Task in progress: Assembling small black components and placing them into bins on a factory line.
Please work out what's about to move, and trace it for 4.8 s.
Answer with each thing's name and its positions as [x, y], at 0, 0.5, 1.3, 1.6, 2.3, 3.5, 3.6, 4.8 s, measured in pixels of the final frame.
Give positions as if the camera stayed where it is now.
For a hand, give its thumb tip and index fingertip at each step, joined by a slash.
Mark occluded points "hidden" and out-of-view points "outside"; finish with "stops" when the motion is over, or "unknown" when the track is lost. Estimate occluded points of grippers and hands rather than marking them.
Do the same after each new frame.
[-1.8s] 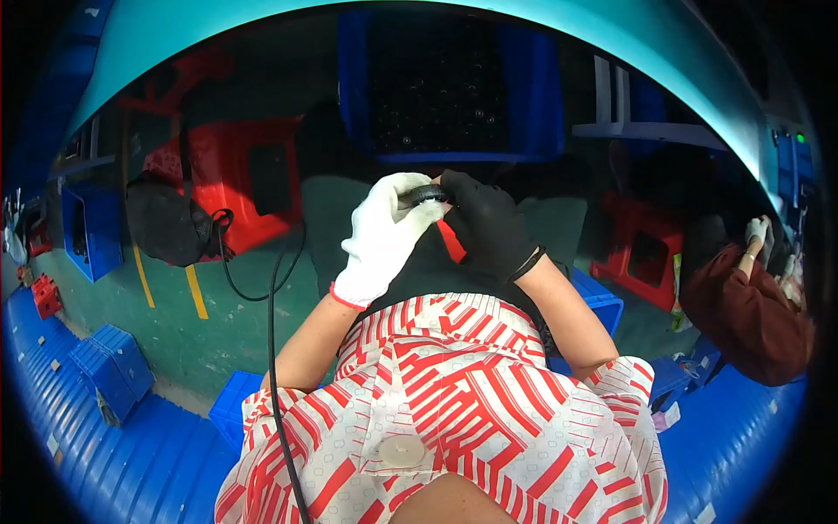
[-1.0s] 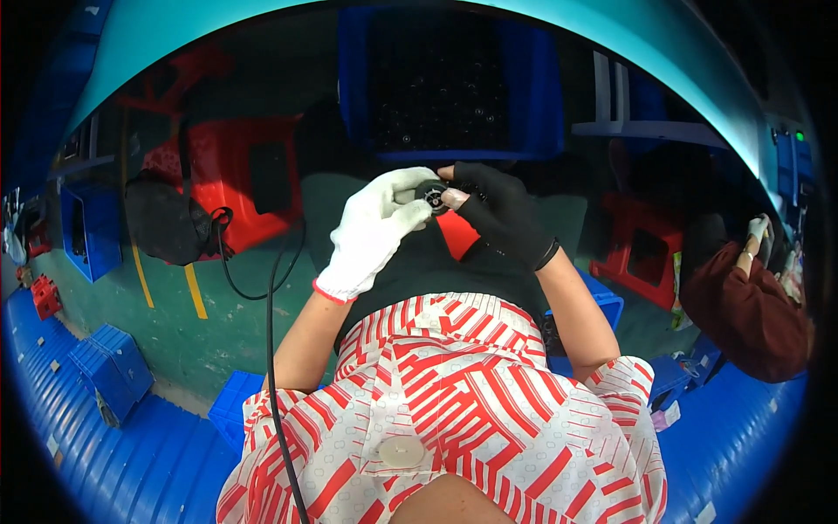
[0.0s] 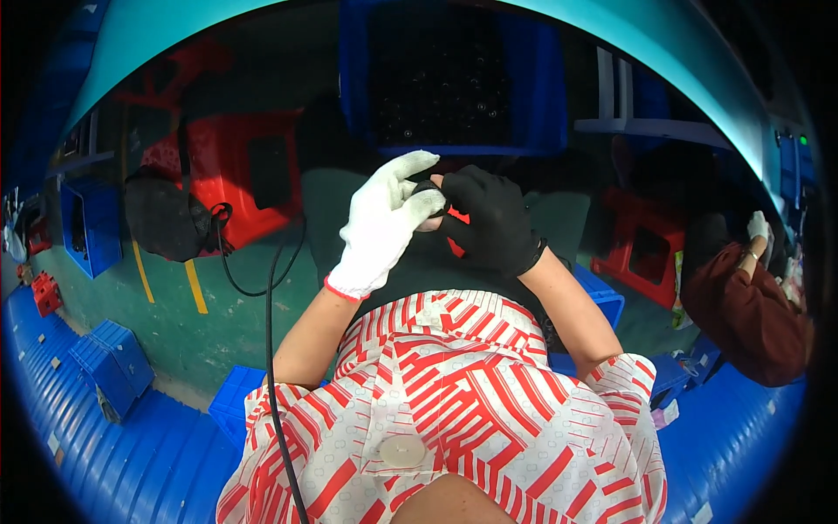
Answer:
black toy wheel with chrome hub: [429, 196] [439, 185] [436, 189] [438, 192] [436, 185] [426, 190] [425, 190] [419, 182]
right hand: [432, 223]/[435, 180] [449, 192]/[446, 167] [446, 181]/[439, 169] [448, 182]/[437, 177] [450, 177]/[439, 165] [440, 194]/[436, 166] stops

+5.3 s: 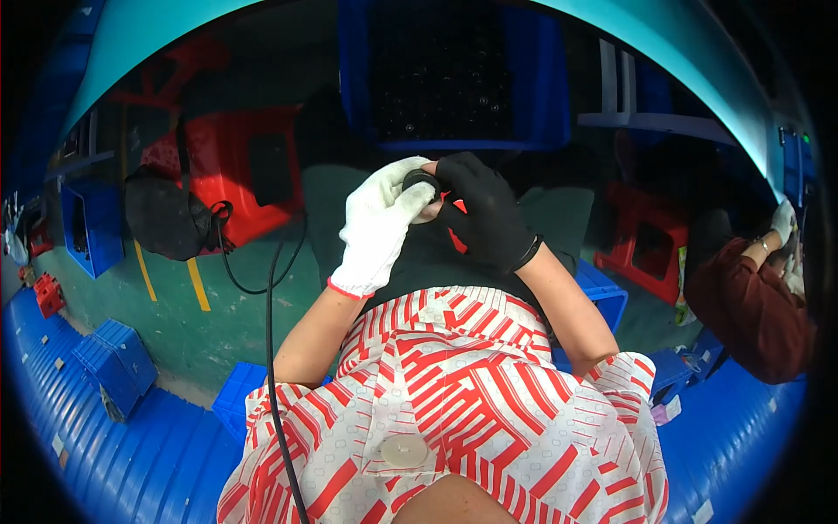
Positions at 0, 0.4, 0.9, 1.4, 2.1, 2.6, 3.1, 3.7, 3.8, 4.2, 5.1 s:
black toy wheel with chrome hub: [420, 183] [423, 185] [422, 188] [431, 188] [460, 102] hidden hidden hidden hidden hidden hidden
black rubber toy tire: hidden hidden hidden hidden hidden hidden outside [454, 194] [450, 195] [441, 192] [419, 181]
left hand: [428, 187]/[425, 163] [414, 180]/[428, 159] [412, 179]/[427, 160] [413, 184]/[426, 140] [398, 172]/[410, 139] [394, 158]/[414, 136] [403, 169]/[413, 146] [473, 232]/[453, 151] [468, 231]/[449, 156] [458, 223]/[434, 151] [401, 182]/[412, 158]
right hand: [437, 204]/[429, 170] [434, 207]/[430, 169] [441, 205]/[430, 171] [436, 210]/[443, 165] [456, 143]/[478, 93] unknown

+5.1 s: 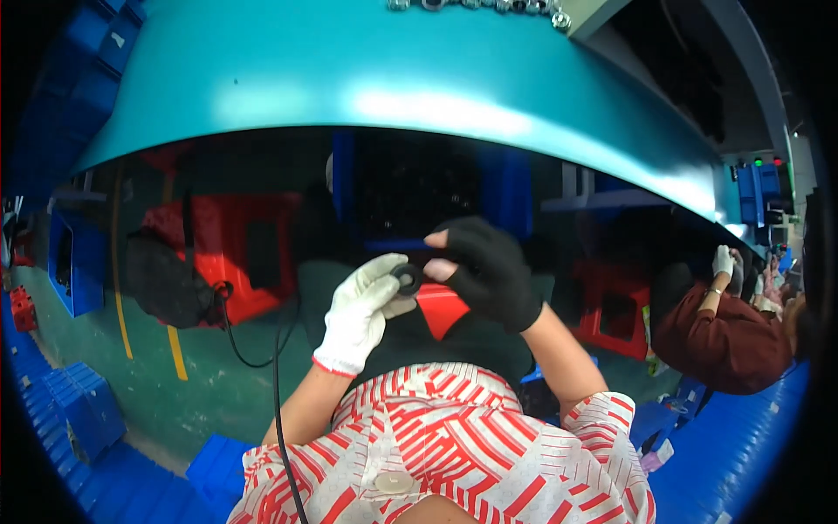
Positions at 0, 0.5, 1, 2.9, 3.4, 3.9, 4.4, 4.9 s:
black rubber toy tire: [406, 279] [384, 276] [393, 259] [410, 273] [405, 283] [409, 282] [414, 280] [406, 290]
chrome wheel hub: hidden hidden [403, 254] [415, 277] [405, 283] [410, 282] [415, 281] hidden
left hand: [391, 280]/[399, 259] [371, 276]/[379, 256] [381, 264]/[387, 242] [406, 278]/[408, 263] [415, 286]/[409, 267] [418, 287]/[413, 269] [419, 285]/[413, 261] [425, 297]/[407, 254]
right hand: [435, 264]/[434, 235] [415, 4]/outside [416, 269]/[414, 245] [421, 289]/[418, 262] [419, 299]/[410, 266] [420, 298]/[416, 272] [420, 299]/[422, 262] [420, 303]/[411, 281]

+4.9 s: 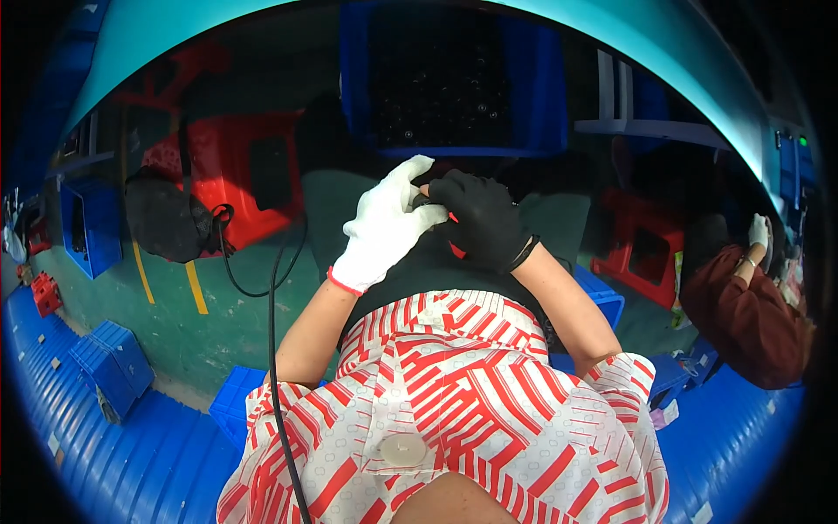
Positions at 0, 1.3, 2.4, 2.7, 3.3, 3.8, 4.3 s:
black rubber toy tire: [422, 200] [421, 196] [425, 195] [427, 192] [428, 189] [438, 193] [435, 201]
left hand: [443, 209]/[424, 159] [429, 195]/[429, 177] [426, 193]/[428, 175] [428, 189]/[430, 171] [426, 192]/[425, 171] [451, 226]/[437, 164] [443, 226]/[434, 172]
right hand: [438, 217]/[427, 190] [432, 217]/[425, 182] [431, 212]/[430, 178] [434, 211]/[433, 177] [438, 207]/[434, 164] [465, 192]/[424, 193] [461, 198]/[421, 202]

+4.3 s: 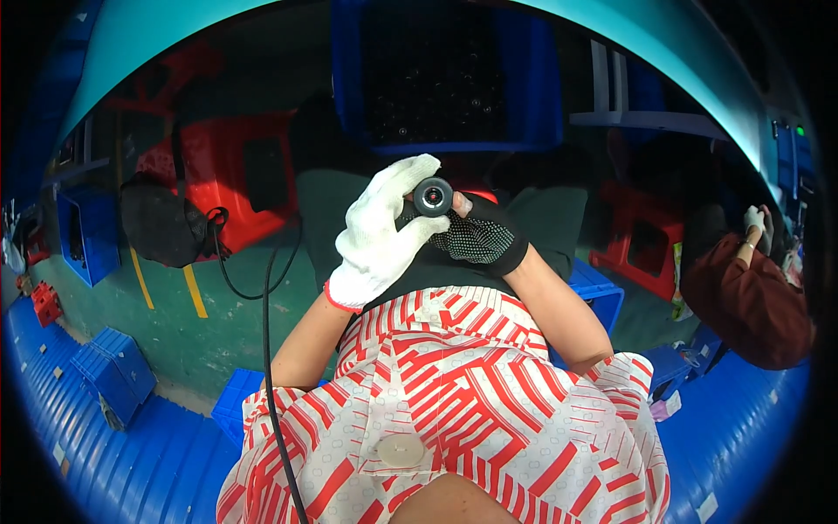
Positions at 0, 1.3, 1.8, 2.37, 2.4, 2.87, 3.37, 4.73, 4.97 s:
black rubber toy tire: hidden hidden [498, 163] [443, 187] [441, 186] [432, 183] [426, 183] [399, 175] [409, 179]
left hand: [442, 222]/[432, 166] [379, 172]/[369, 151] [483, 202]/[465, 115] [453, 214]/[436, 150] [452, 213]/[433, 149] [411, 188]/[424, 167] [411, 196]/[413, 149] [399, 175]/[397, 148] [404, 182]/[404, 154]

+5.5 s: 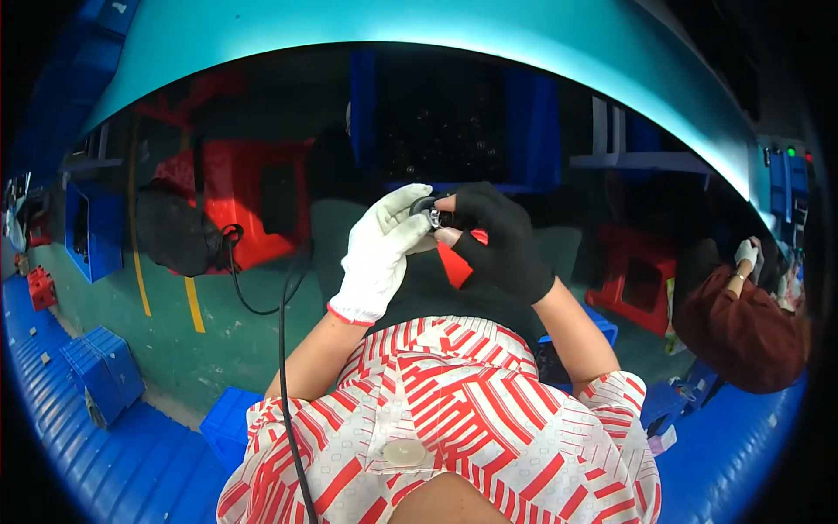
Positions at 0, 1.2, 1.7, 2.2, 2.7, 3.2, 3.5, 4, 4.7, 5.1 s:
black rubber toy tire: [424, 211] [433, 234] [430, 227] [428, 221] [430, 237] [431, 217] [439, 213] [434, 223] stops
left hand: [421, 215]/[423, 188] [443, 248]/[434, 206] [439, 235]/[431, 212] [435, 230]/[430, 207] [438, 240]/[432, 220] [435, 219]/[437, 207] [436, 223]/[434, 211] [440, 222]/[436, 204] [434, 225]/[431, 210] [445, 230]/[441, 204]
right hand: [452, 232]/[448, 206] [450, 250]/[442, 223] [445, 243]/[443, 216] [446, 241]/[440, 211] [445, 249]/[442, 226] [446, 232]/[443, 205] [452, 228]/[447, 196] [445, 241]/[441, 210] [441, 246]/[437, 210] [439, 248]/[442, 213]

